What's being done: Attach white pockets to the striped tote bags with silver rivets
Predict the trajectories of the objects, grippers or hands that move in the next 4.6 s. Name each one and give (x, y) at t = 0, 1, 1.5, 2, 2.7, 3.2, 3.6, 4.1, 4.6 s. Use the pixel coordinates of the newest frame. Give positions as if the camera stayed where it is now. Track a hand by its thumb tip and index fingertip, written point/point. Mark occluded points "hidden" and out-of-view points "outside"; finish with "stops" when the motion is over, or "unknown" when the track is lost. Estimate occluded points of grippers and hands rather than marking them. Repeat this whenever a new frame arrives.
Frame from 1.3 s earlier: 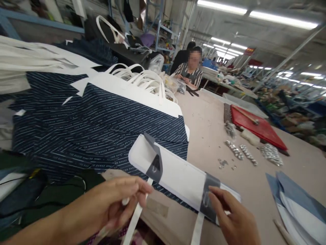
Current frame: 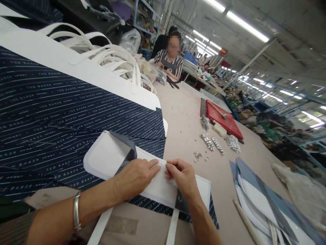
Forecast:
white and navy striped tote panel: (158, 182) (152, 183) (144, 177) (145, 174) (152, 181) stops
white-handled hand tool: (247, 222) (247, 222) (247, 222) (248, 206) (178, 162) (175, 159) (178, 158) (169, 153) (164, 148)
small metal washer: (166, 164) (160, 162) (160, 162) (161, 162) (161, 162) (161, 162) (161, 162) (161, 162) hidden
left hand: (152, 173)/(160, 169) (150, 172)/(159, 168) (147, 172)/(161, 168) (146, 167)/(160, 166) (149, 171)/(161, 167) (149, 172)/(161, 166) stops
right hand: (167, 163)/(166, 165) (164, 163)/(160, 164) (195, 167)/(192, 161) (245, 203)/(245, 203) (196, 151)/(192, 156) (193, 148)/(190, 152) (194, 146)/(190, 152) (188, 145)/(183, 148) (159, 140)/(154, 148)

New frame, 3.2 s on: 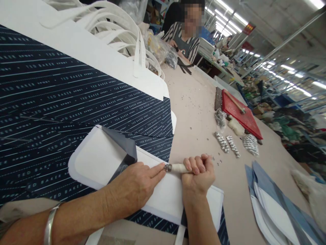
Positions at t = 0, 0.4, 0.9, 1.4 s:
white-handled hand tool: (185, 168) (188, 172) (181, 169) (175, 162)
left hand: (151, 180)/(166, 172) (151, 181)/(166, 174) (153, 182)/(165, 174) (154, 181)/(160, 178)
right hand: (210, 154)/(205, 159) (215, 155)/(208, 164) (207, 154)/(199, 160) (166, 147)/(159, 156)

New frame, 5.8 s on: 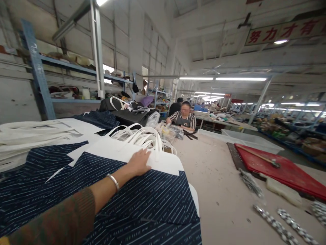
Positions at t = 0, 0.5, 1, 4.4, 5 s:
white and navy striped tote panel: (130, 174) (124, 175) outside outside outside
left hand: (153, 169)/(154, 155) (146, 161)/(145, 150) (193, 230)/(186, 214) outside outside

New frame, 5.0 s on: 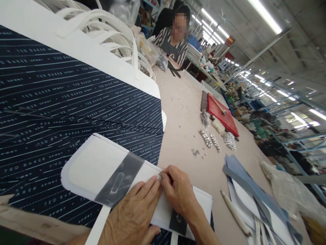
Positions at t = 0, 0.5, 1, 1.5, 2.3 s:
white and navy striped tote panel: (138, 187) (140, 191) (147, 193) (144, 190) (145, 195)
white-handled hand tool: (235, 212) (235, 212) (235, 212) (216, 200) (182, 177)
right hand: (165, 174)/(164, 181) (168, 172)/(166, 177) (166, 175)/(163, 174) (225, 192)/(225, 187) (210, 166)/(204, 179)

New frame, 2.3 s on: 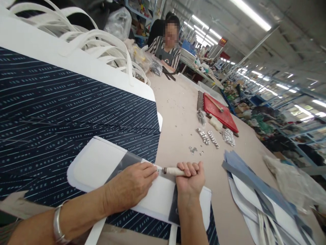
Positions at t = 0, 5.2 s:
white and navy striped tote panel: (143, 189) (281, 209)
right hand: (203, 159)/(199, 173) outside

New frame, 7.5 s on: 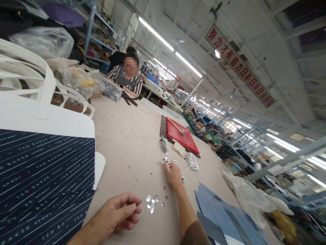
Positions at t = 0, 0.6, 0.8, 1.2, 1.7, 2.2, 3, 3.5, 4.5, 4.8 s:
plastic pack of silver rivets: (169, 165) (130, 212) (130, 214) (130, 217) (130, 220) (130, 219) (125, 232) (125, 229) (125, 205) (129, 190)
left hand: (139, 204)/(138, 204) (136, 199)/(136, 199) (135, 201)/(134, 201) (136, 199)/(135, 201) (141, 206)/(138, 200) (138, 200)/(136, 202) (130, 193)/(133, 206) (124, 187)/(128, 198) (119, 184)/(123, 183) (118, 177)/(125, 171)
right hand: (164, 162)/(165, 167) (137, 197)/(133, 191) (137, 200)/(132, 195) (139, 196)/(132, 208) (141, 193)/(136, 202) (140, 192)/(137, 204) (138, 195)/(130, 208) (149, 192)/(143, 198) (113, 220)/(119, 218) (125, 202)/(126, 204)

